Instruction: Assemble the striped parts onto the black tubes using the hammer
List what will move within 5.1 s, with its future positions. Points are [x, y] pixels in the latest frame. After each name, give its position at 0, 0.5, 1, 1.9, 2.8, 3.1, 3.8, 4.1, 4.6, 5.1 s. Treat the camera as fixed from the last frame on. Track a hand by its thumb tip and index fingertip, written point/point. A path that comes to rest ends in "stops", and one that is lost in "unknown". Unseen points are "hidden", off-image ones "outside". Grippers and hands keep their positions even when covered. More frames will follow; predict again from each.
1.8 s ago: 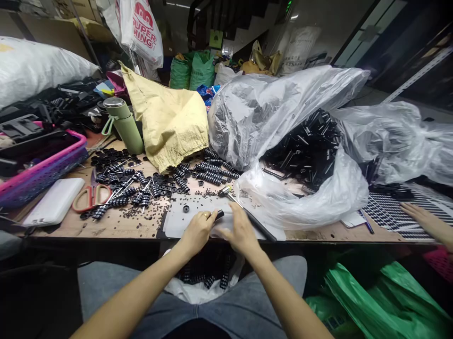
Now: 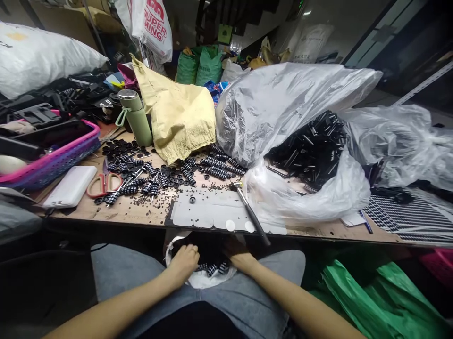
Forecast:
hammer with black handle: [250, 212] [250, 212] [250, 212] [250, 212] [250, 212] [250, 212] [250, 212] [250, 212] [250, 212] [240, 226]
striped roller part: hidden hidden hidden [202, 202] [203, 201] [221, 203] [209, 208] [210, 212] [214, 208] [212, 209]
black tube: hidden hidden hidden hidden [281, 170] [239, 204] [216, 209] [214, 212] [218, 207] [215, 207]
left hand: [198, 267]/[195, 263] [209, 283]/[204, 283] [191, 169]/[185, 168] [205, 202]/[208, 195] [209, 200]/[209, 193] [230, 208]/[228, 203] [215, 190]/[218, 189] [219, 191]/[220, 194] [213, 211]/[222, 203] [209, 213]/[219, 206]
right hand: [228, 253]/[220, 252] [201, 252]/[201, 240] [193, 234]/[189, 227] [210, 198]/[211, 192] [284, 167]/[281, 171] [257, 186]/[258, 184] [217, 228]/[221, 185] [211, 229]/[218, 190] [225, 217]/[231, 199] [248, 234]/[246, 242]

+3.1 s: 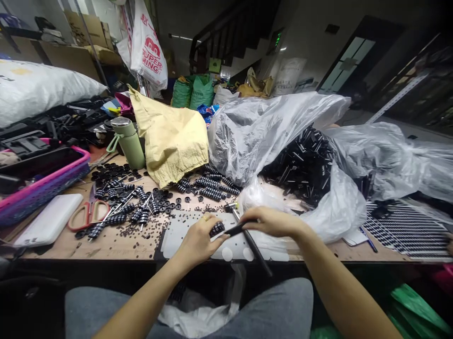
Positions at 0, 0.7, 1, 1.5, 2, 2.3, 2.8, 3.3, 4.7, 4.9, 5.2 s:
hammer with black handle: [251, 241] [251, 241] [251, 241] [251, 241] [236, 257] [211, 264] [238, 241] [241, 246] [241, 246] hidden hidden
striped roller part: [214, 230] [201, 237] [202, 242] [208, 235] [206, 235] [205, 258] [203, 309] hidden hidden hidden hidden
black tube: [233, 231] [209, 239] [207, 241] [212, 233] [209, 233] [207, 255] [203, 305] hidden hidden hidden hidden
striped roller part: hidden hidden hidden hidden hidden hidden hidden [219, 196] [203, 237] [204, 238] [204, 241]
black tube: hidden hidden hidden hidden hidden hidden hidden hidden [223, 233] [213, 240] [209, 239]
left hand: [224, 236]/[222, 230] [207, 217]/[211, 214] [211, 218]/[213, 219] [207, 238]/[216, 228] [203, 241]/[213, 232] [225, 259]/[218, 232] [212, 205]/[212, 204] [221, 201]/[221, 198] [211, 215]/[216, 211] [210, 216]/[217, 215] [212, 215]/[217, 220]
right hand: [250, 209]/[252, 206] [210, 261]/[212, 211] [204, 262]/[210, 216] [220, 244]/[226, 222] [246, 265]/[244, 274] [222, 275]/[220, 277] [241, 246]/[248, 254] [286, 191]/[288, 189] [217, 257]/[228, 210] [211, 266]/[219, 213] [206, 263]/[215, 215]

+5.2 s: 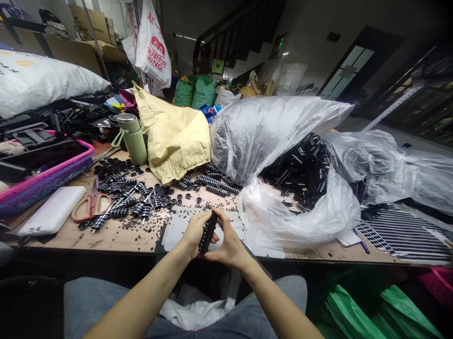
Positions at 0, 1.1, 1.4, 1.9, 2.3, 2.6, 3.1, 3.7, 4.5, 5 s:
hammer with black handle: hidden [241, 245] [247, 247] [212, 255] [235, 235] [232, 238] [236, 243] stops
striped roller part: [205, 234] [204, 228] [205, 229] [206, 248] [207, 264] hidden hidden hidden hidden hidden
black tube: [210, 233] [208, 226] [209, 226] [208, 244] [207, 260] hidden hidden hidden hidden hidden
striped roller part: hidden hidden hidden hidden hidden hidden [185, 188] [189, 212] [207, 218] [200, 218]
left hand: [214, 210]/[218, 215] [200, 231]/[208, 223] [199, 231]/[208, 222] [218, 248]/[218, 225] [201, 215]/[203, 217] [182, 175]/[174, 173] [190, 189]/[187, 178] [195, 208]/[198, 203] [210, 219]/[213, 209] [203, 220]/[204, 210]
right hand: [206, 255]/[216, 210] [243, 249]/[246, 259] [245, 251]/[240, 259] [214, 260]/[214, 272] [235, 242]/[238, 248] [231, 240]/[234, 238] [208, 222]/[210, 218] [200, 202]/[198, 198] [213, 218]/[209, 213] [291, 202]/[286, 199]

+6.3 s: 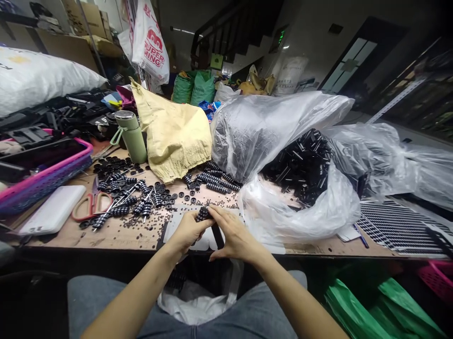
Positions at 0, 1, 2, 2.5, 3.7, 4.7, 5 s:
hammer with black handle: hidden hidden [233, 236] [240, 233] [235, 232] [244, 237] [244, 237]
striped roller part: [202, 217] [202, 236] [201, 225] [195, 223] hidden hidden hidden
black tube: [217, 234] [207, 234] [205, 221] [200, 219] hidden hidden hidden
striped roller part: hidden hidden hidden hidden hidden [208, 203] [204, 213]
black tube: hidden hidden hidden hidden hidden [265, 176] [248, 188]
left hand: [215, 220]/[207, 224] [208, 212]/[212, 211] [192, 235]/[203, 223] [187, 227]/[197, 218] [189, 179]/[186, 171] [207, 204]/[208, 198] [215, 204]/[212, 200]
right hand: [212, 261]/[209, 209] [202, 257]/[207, 208] [220, 238]/[222, 226] [237, 236]/[233, 237] [235, 231]/[239, 235] [268, 170]/[268, 180] [255, 196]/[251, 201]

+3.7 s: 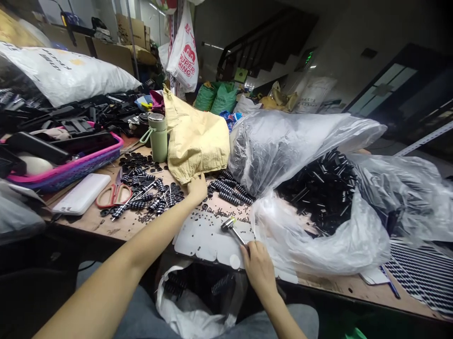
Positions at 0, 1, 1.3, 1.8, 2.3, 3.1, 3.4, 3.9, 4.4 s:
hammer with black handle: [245, 248] [256, 255] stops
striped roller part: hidden [222, 212] [218, 222] [213, 223] [202, 219] [202, 219] [202, 219] [207, 223] [210, 244]
black tube: hidden [281, 194] [264, 204] [220, 237] [215, 251] [220, 262] [225, 249] [231, 248] [215, 243]
left hand: [204, 185]/[202, 176] [221, 212]/[222, 207] [229, 214]/[226, 209] [220, 228]/[219, 218] [198, 229]/[195, 219] [217, 271]/[225, 263] [196, 230]/[198, 221] [209, 211]/[214, 209] [219, 218]/[221, 226]
right hand: [244, 246]/[248, 252] [286, 187]/[285, 198] [270, 213]/[265, 217] [216, 258]/[224, 217] [208, 274]/[216, 236] [227, 258]/[210, 263] [216, 262]/[231, 231] [220, 260]/[241, 227] [209, 267]/[219, 218]

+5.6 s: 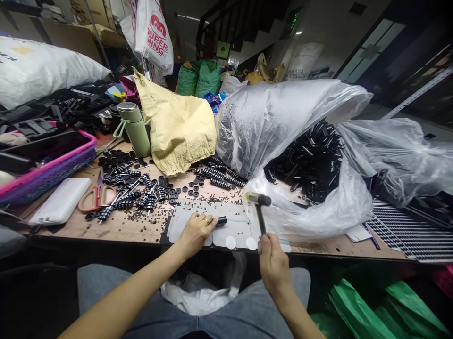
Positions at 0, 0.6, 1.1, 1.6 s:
hammer with black handle: [263, 231] [234, 235] [247, 236] [247, 236]
striped roller part: hidden hidden [221, 185] [211, 203]
left hand: [208, 227]/[219, 219] [219, 233]/[226, 225] [215, 187]/[219, 186] [220, 203]/[221, 203]
right hand: [258, 237]/[254, 243] [235, 239]/[234, 245] [262, 206]/[260, 205] [269, 185]/[267, 185]

